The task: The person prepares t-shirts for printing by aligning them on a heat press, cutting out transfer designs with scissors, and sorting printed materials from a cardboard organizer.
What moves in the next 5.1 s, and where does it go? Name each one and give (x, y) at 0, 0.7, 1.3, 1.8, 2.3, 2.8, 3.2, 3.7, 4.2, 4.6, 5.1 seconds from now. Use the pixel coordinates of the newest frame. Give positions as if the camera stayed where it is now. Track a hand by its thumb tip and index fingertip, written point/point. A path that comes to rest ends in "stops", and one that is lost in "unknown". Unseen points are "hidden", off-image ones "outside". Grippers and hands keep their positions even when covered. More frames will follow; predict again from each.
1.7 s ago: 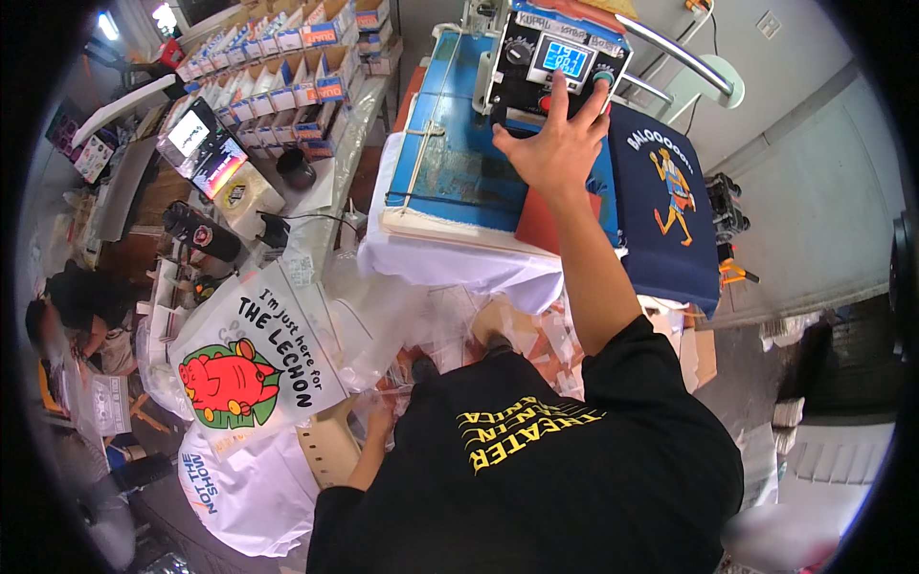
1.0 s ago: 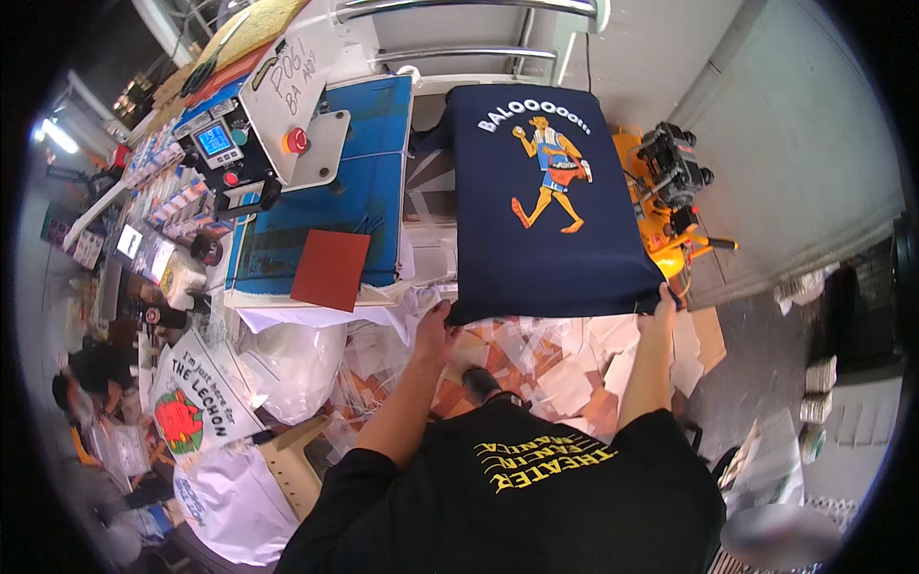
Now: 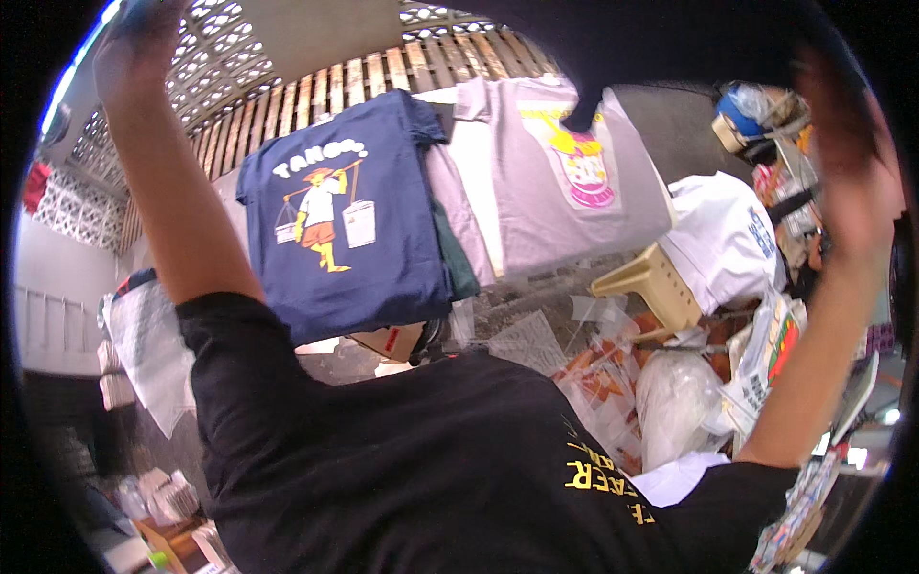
navy t-shirt with walking vendor print: (675, 40) (334, 233) (359, 223) (342, 209) stops
left hand: (143, 10)/outside (254, 367)/(258, 370) (329, 206)/(324, 196) (455, 251)/(460, 247) (537, 346)/(540, 345) (571, 355)/(568, 350) (641, 403)/(638, 399) (631, 365)/(628, 364) (637, 384)/(633, 380) (628, 394)/(628, 385) (613, 393)/(610, 386)

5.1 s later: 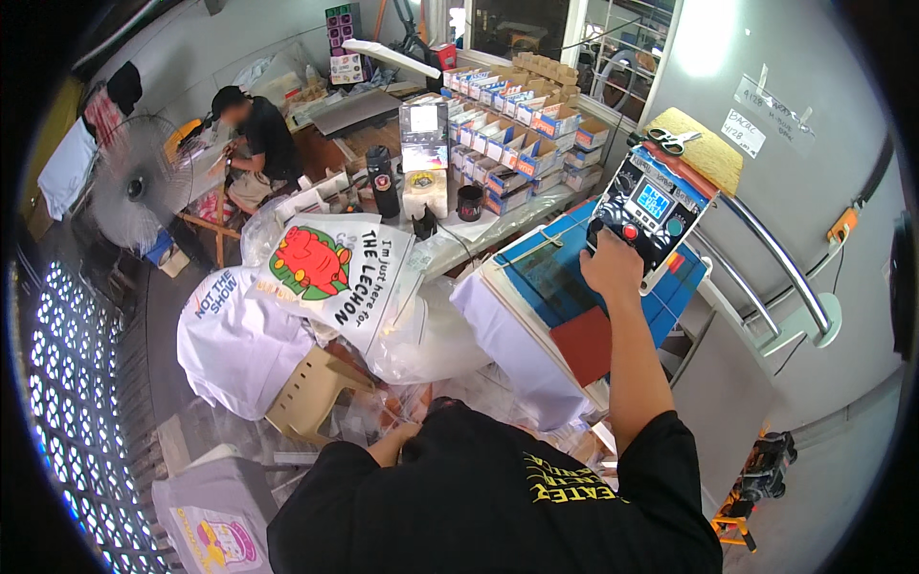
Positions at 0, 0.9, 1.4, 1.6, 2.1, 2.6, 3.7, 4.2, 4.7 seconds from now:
blue heat press head with control box: (620, 255) (672, 295) (740, 365) (759, 376) (766, 425) (740, 427) (768, 441) stops
white t-shirt: (510, 352) (510, 352) (510, 352) (510, 352) (510, 352) (510, 352) (546, 327) (546, 323) (547, 318)
small red silicone pad: hidden hidden hidden hidden hidden (679, 366) (722, 452) stops
left hand: (424, 432)/(420, 432) (411, 440)/(404, 444) (484, 311)/(477, 311) (559, 271)/(556, 265) (588, 282)/(592, 279) (683, 315)/(691, 318) (517, 220)/(520, 218) (496, 194)/(505, 193) (490, 189)/(494, 187)
right hand: (587, 254)/(605, 245) (645, 306)/(663, 301) (727, 391)/(744, 397) (748, 414)/(758, 426) (749, 466)/(759, 475) (750, 439)/(764, 446) (650, 352)/(654, 351) (681, 369)/(682, 366) (691, 358)/(686, 365)

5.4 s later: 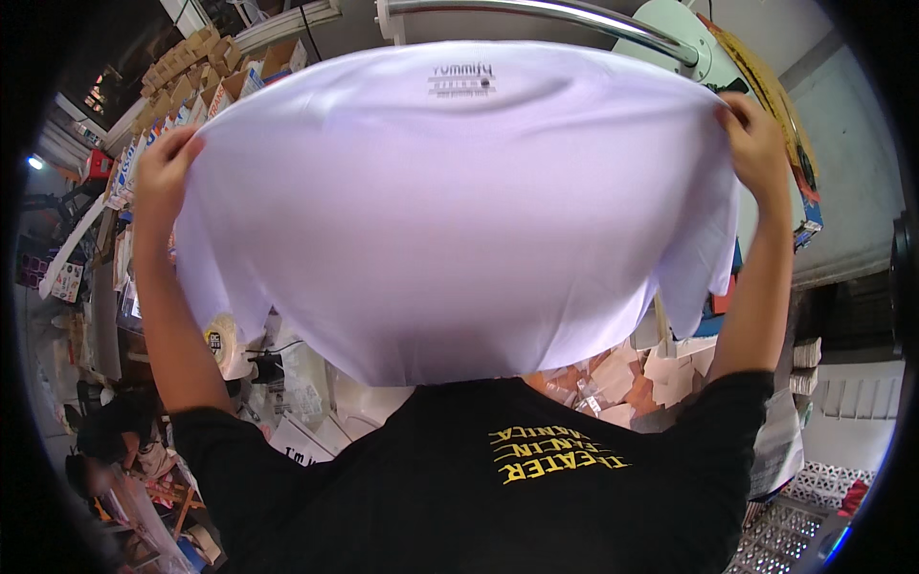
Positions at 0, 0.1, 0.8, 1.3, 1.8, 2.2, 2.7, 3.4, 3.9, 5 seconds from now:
white t-shirt: (459, 215) (466, 204) (455, 219) (461, 220) (462, 244) (452, 270) (468, 272) (464, 238) (449, 226) (465, 235)
left hand: (207, 138)/(211, 129) (257, 95)/(257, 94) (337, 117)/(335, 118) (442, 134)/(438, 122) (352, 317)/(363, 308) (321, 342)/(326, 343) (309, 343)/(316, 339) (358, 272)/(384, 281) (302, 171)/(319, 172) (393, 309)/(400, 314)
right hand: (727, 115)/(725, 109) (682, 82)/(681, 77) (569, 107)/(575, 112) (470, 138)/(483, 119) (574, 323)/(571, 312) (617, 321)/(606, 315) (613, 320)/(605, 316) (575, 251)/(549, 258) (584, 170)/(582, 170) (557, 303)/(549, 309)

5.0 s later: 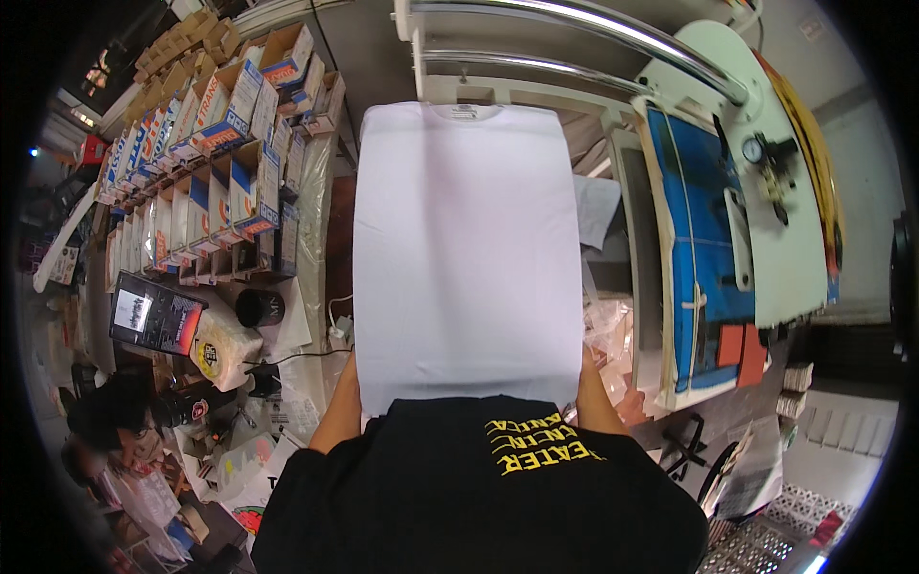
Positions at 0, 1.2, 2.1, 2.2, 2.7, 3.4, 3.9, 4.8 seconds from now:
white t-shirt: (468, 251) (488, 291) stops
lechon design transfer sheet: (256, 495) (298, 509) (242, 429) (349, 324) (463, 274) (478, 287) (474, 296) (460, 317)
black-handled scissors: hidden (815, 101) (576, 313) (579, 351) (533, 384) (534, 387) (538, 365) (582, 261)
left hand: (390, 325)/(396, 327) (278, 479)/(255, 466) (320, 323)/(307, 312) (457, 298)/(450, 297) (477, 325)/(492, 311) (512, 338)/(529, 329) (513, 352)/(535, 342) (495, 355)/(471, 315)
right hand: (560, 328)/(551, 332) (795, 103)/(793, 71) (575, 322)/(572, 285) (570, 348)/(566, 322) (528, 396)/(525, 380) (527, 394)/(526, 380) (531, 367)/(528, 360) (571, 270)/(578, 265)

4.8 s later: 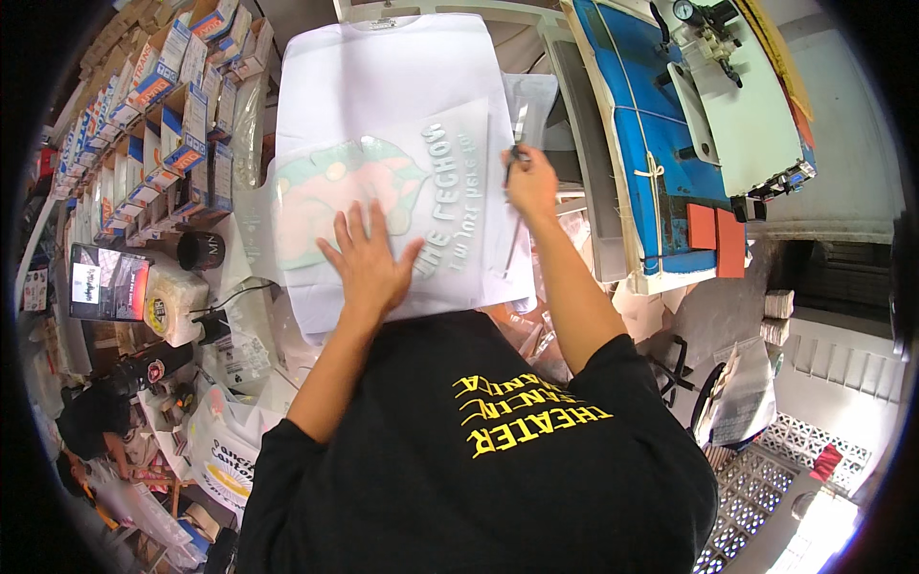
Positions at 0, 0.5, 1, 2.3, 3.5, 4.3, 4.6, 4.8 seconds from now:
lechon design transfer sheet: (376, 204) (402, 152) (394, 148) (390, 147) (366, 191) (363, 195) (359, 203) (362, 206)
black-handled scissors: (517, 148) (512, 321) (481, 278) (480, 235) (450, 279) (449, 250) (456, 188) (462, 187)
left hand: (428, 250)/(396, 210) (397, 171)/(384, 142) (458, 239)/(466, 211) (431, 199)/(415, 162) (422, 239)/(431, 206) (428, 236)/(431, 232) (429, 260)/(431, 254) (433, 263)/(436, 253)
right hand: (505, 157)/(514, 154) (514, 326)/(508, 307) (473, 289)/(474, 276) (472, 244)/(475, 240) (441, 285)/(439, 274) (438, 246)/(437, 249) (446, 182)/(443, 187) (460, 185)/(451, 186)

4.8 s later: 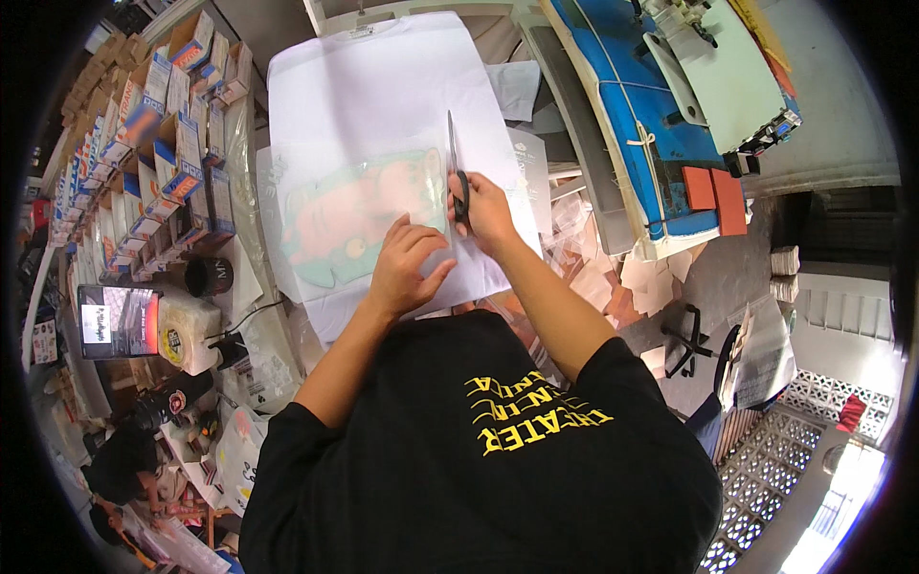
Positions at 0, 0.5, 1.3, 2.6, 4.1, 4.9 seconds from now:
lechon design transfer sheet: (362, 212) (354, 208) (354, 220) (368, 151) (392, 190) (368, 218)
black-handled scissors: (458, 179) (593, 205) (390, 198) (479, 274) (473, 172) (531, 134)
clear film offcut: (526, 175) (533, 165) (248, 448) hidden hidden hidden
left hand: (441, 256)/(442, 246) (509, 170)/(508, 160) (187, 450)/(174, 467) (445, 228)/(451, 202) (449, 270)/(458, 258) (280, 247)/(280, 243)
right hand: (456, 177)/(447, 179) (605, 186)/(590, 169) (418, 215)/(398, 176) (472, 285)/(472, 273) (463, 170)/(463, 177) (526, 149)/(536, 139)

